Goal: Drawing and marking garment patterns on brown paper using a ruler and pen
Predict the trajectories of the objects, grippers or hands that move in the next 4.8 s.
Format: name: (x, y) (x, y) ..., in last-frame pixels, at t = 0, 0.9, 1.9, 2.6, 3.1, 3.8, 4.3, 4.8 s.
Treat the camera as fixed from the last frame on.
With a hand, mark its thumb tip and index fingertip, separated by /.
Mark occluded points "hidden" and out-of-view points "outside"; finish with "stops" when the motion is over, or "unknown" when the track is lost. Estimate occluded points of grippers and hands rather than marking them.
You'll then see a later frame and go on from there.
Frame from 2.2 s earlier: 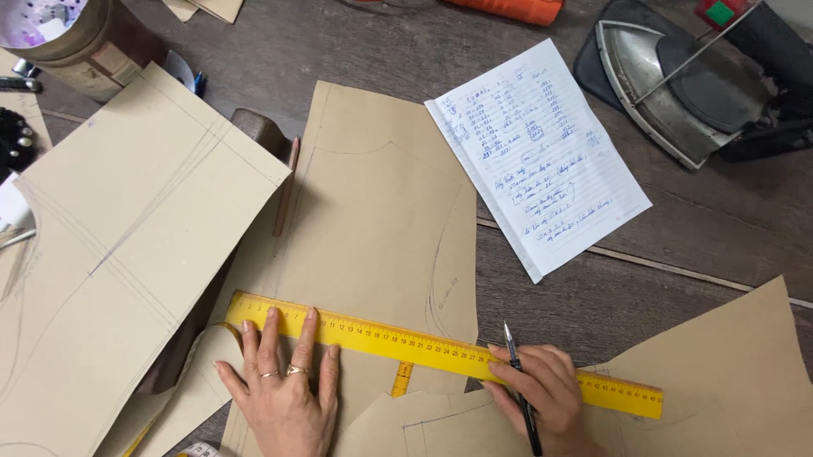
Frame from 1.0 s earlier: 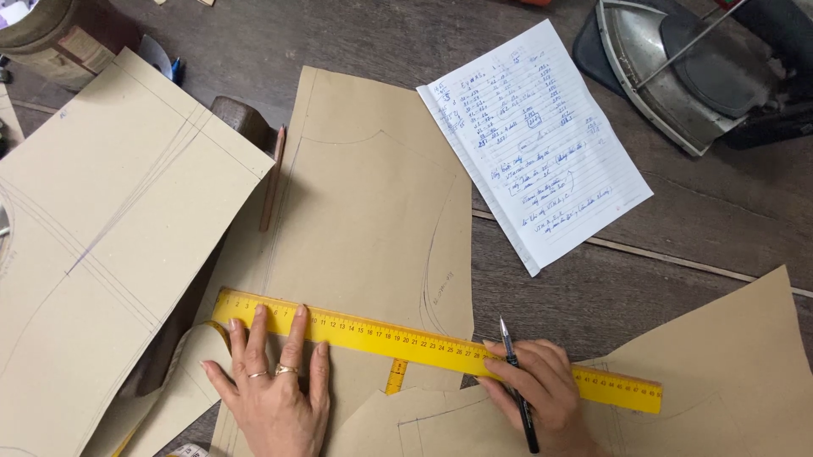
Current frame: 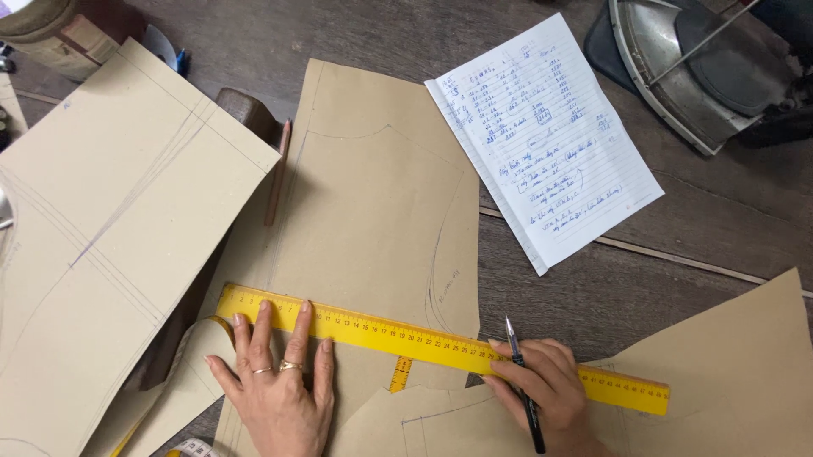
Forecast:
yellow ruler: (443, 349) (448, 354) (446, 351) (449, 360) (443, 359) (436, 358) (446, 360) (449, 365)
black pen: (525, 385) (524, 379) (527, 385) (506, 383) (291, 293) (397, 329) (543, 366) (512, 369)
left hand: (326, 340)/(304, 309) (328, 343)/(305, 307) (327, 338)/(295, 316) (393, 341)/(284, 303) (387, 358)/(291, 303) (386, 356)/(289, 312) (390, 349)/(281, 309) (378, 357)/(289, 312)
right hand: (487, 375)/(495, 364) (488, 377)/(495, 363) (488, 378)/(498, 366) (475, 365)/(462, 341) (263, 303)/(254, 296) (367, 341)/(356, 336) (512, 372)/(495, 366) (510, 398)/(489, 359)

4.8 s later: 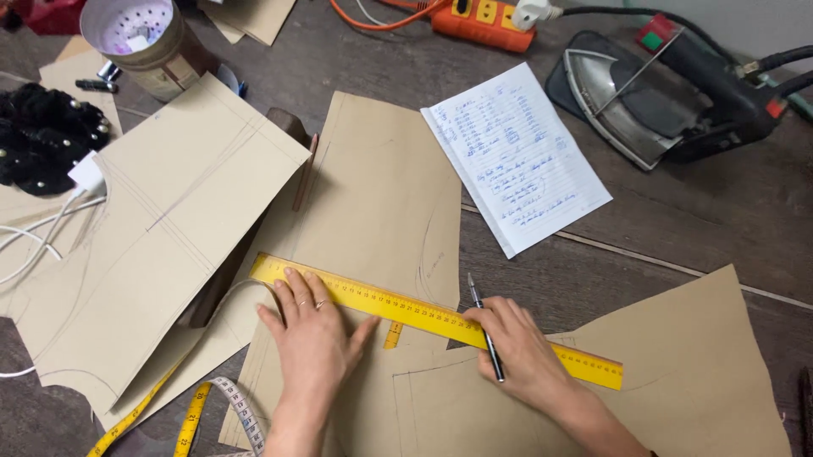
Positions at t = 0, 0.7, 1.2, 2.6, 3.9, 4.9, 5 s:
yellow ruler: (433, 320) (651, 304) (682, 349) stops
black pen: (485, 329) (694, 390) (713, 391) (480, 378) (489, 387) (635, 409) (631, 408)
yellow and white measuring tape: (203, 394) (203, 394) (203, 394) (263, 387) (301, 377) (289, 338) (283, 335)
light beige bodice pattern with dart: (159, 235) (159, 235) (159, 235) (159, 235) (180, 225) (517, 343) (516, 342)
left hand: (377, 319)/(309, 275) (334, 442)/(345, 418) (353, 447)/(344, 412) (256, 404)/(263, 389) (171, 282)/(192, 259) (309, 385)/(261, 309) (292, 370)/(232, 302)
right hand: (483, 354)/(466, 319) (660, 391)/(689, 372) (681, 388)/(706, 373) (460, 376)/(461, 367) (472, 377)/(468, 371) (584, 408)/(609, 373) (583, 408)/(613, 374)

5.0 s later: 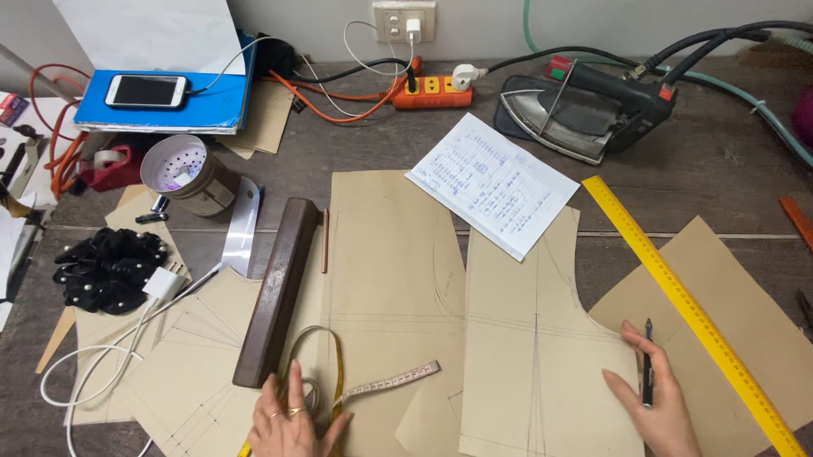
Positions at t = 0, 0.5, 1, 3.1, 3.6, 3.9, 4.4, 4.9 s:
black pen: (648, 363) (728, 384) (776, 397) (736, 292) (555, 323) (587, 342) (595, 326) (594, 326)
yellow and white measuring tape: (338, 387) (268, 367) (196, 304) stops
light beige bodice pattern with dart: (537, 336) (579, 347) (640, 359) (555, 356) (460, 364) (498, 399) (517, 393) (514, 395)
brown paper pattern with drawn armhole curve: (394, 315) (394, 315) (394, 315) hidden (494, 310) stops
long dark brown weight bar: (277, 292) (277, 292) (276, 291) (258, 286) stops
left hand: (353, 416)/(292, 365) (234, 433)/(236, 358) (334, 297)/(341, 274) unknown
right hand: (609, 376)/(624, 339) (684, 382)/(690, 351) (750, 400)/(767, 370) (674, 294)/(704, 259) (555, 330)/(533, 326) (574, 346)/(577, 342) (577, 332)/(582, 325) (575, 333)/(581, 325)

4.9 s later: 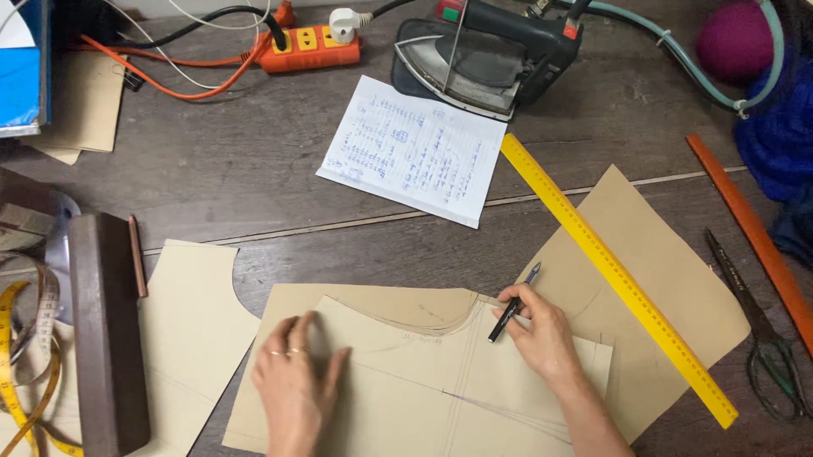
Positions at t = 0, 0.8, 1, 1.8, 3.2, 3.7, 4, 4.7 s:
yellow ruler: (616, 275) (616, 275) (616, 275) (616, 275) (616, 275) (613, 273) (625, 268) (517, 333)
black pen: (514, 303) (519, 301) (507, 329) (498, 332) (564, 319) (652, 293) (652, 287) (573, 344)
light beige bodice pattern with dart: (441, 391) (442, 382) (441, 382) (438, 378) (407, 350) (237, 261) (259, 246) (259, 246)
brown paper pattern with drawn armhole curve: (406, 310) (406, 310) (406, 310) (406, 310) (406, 310) (406, 310) (406, 310) (453, 384)
left hand: (347, 352)/(309, 315) (328, 326)/(308, 343) (328, 324)/(299, 347) (322, 323)/(314, 339) (270, 311)/(272, 312) (101, 281)/(103, 279) (279, 299)/(282, 279) (338, 354)/(317, 347)
right hand: (497, 314)/(502, 305) (499, 308)/(503, 298) (490, 325)/(492, 321) (485, 328)/(484, 327) (542, 316)/(545, 306) (629, 309)/(638, 284) (648, 303)/(641, 274) (579, 351)/(558, 335)

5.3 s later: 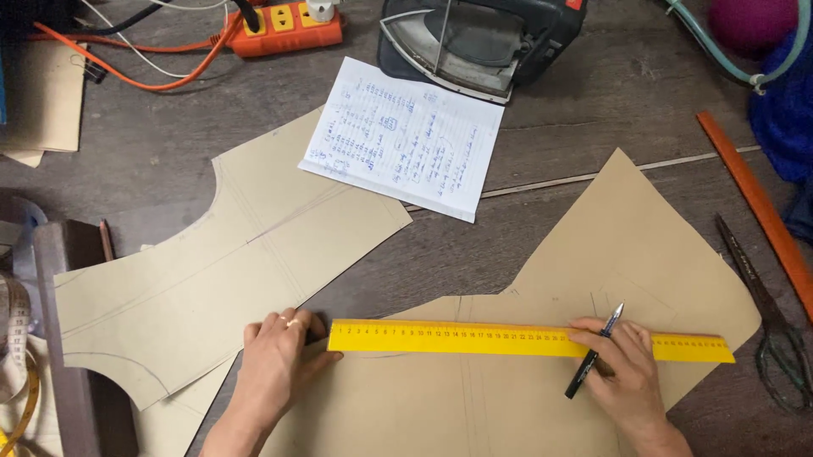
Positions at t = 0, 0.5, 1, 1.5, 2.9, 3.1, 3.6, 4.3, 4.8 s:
yellow ruler: (531, 340) (444, 328) (407, 322) (403, 314) (399, 315) stops
black pen: (594, 350) (487, 320) (479, 305) (491, 297) (497, 293) stops
brown paper pattern with drawn armhole curve: (464, 387) (391, 403) stops
left hand: (337, 359)/(314, 338) (230, 432)/(214, 384) (338, 366)/(333, 342) (324, 367)/(334, 342) stops
right hand: (591, 355)/(571, 336) (473, 321)/(468, 315) (452, 324)/(456, 297) (460, 310)/(469, 287) (464, 311)/(476, 281) stops

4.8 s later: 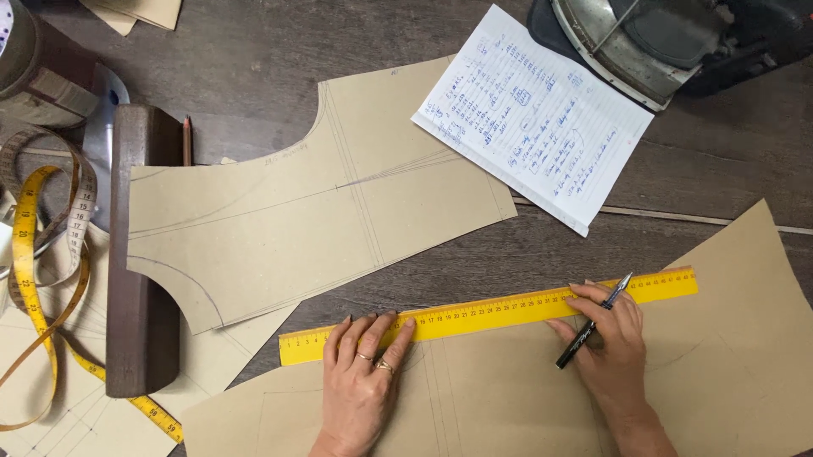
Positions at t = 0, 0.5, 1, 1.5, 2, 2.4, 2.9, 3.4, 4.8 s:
yellow ruler: (490, 314) (490, 314) (487, 314) (484, 320) (482, 321) (482, 321) (482, 320) (481, 320) (709, 323)
black pen: (594, 321) (594, 321) (610, 328) (499, 319) (486, 309) (464, 312) (455, 314) (444, 320) (749, 403)
left hand: (390, 345)/(409, 321) (390, 345)/(409, 321) (388, 346)/(408, 323) (387, 354)/(404, 329) (386, 352)/(402, 328) (386, 353)/(403, 328) (386, 353)/(403, 329) (387, 353)/(402, 327) (305, 404)/(283, 361)
right hand: (552, 322)/(571, 303) (551, 323)/(570, 303) (582, 313)/(583, 295) (459, 317)/(440, 315) (451, 311)/(448, 313) (433, 316)/(429, 318) (424, 315)/(423, 321) (415, 321)/(410, 326) (701, 375)/(744, 368)

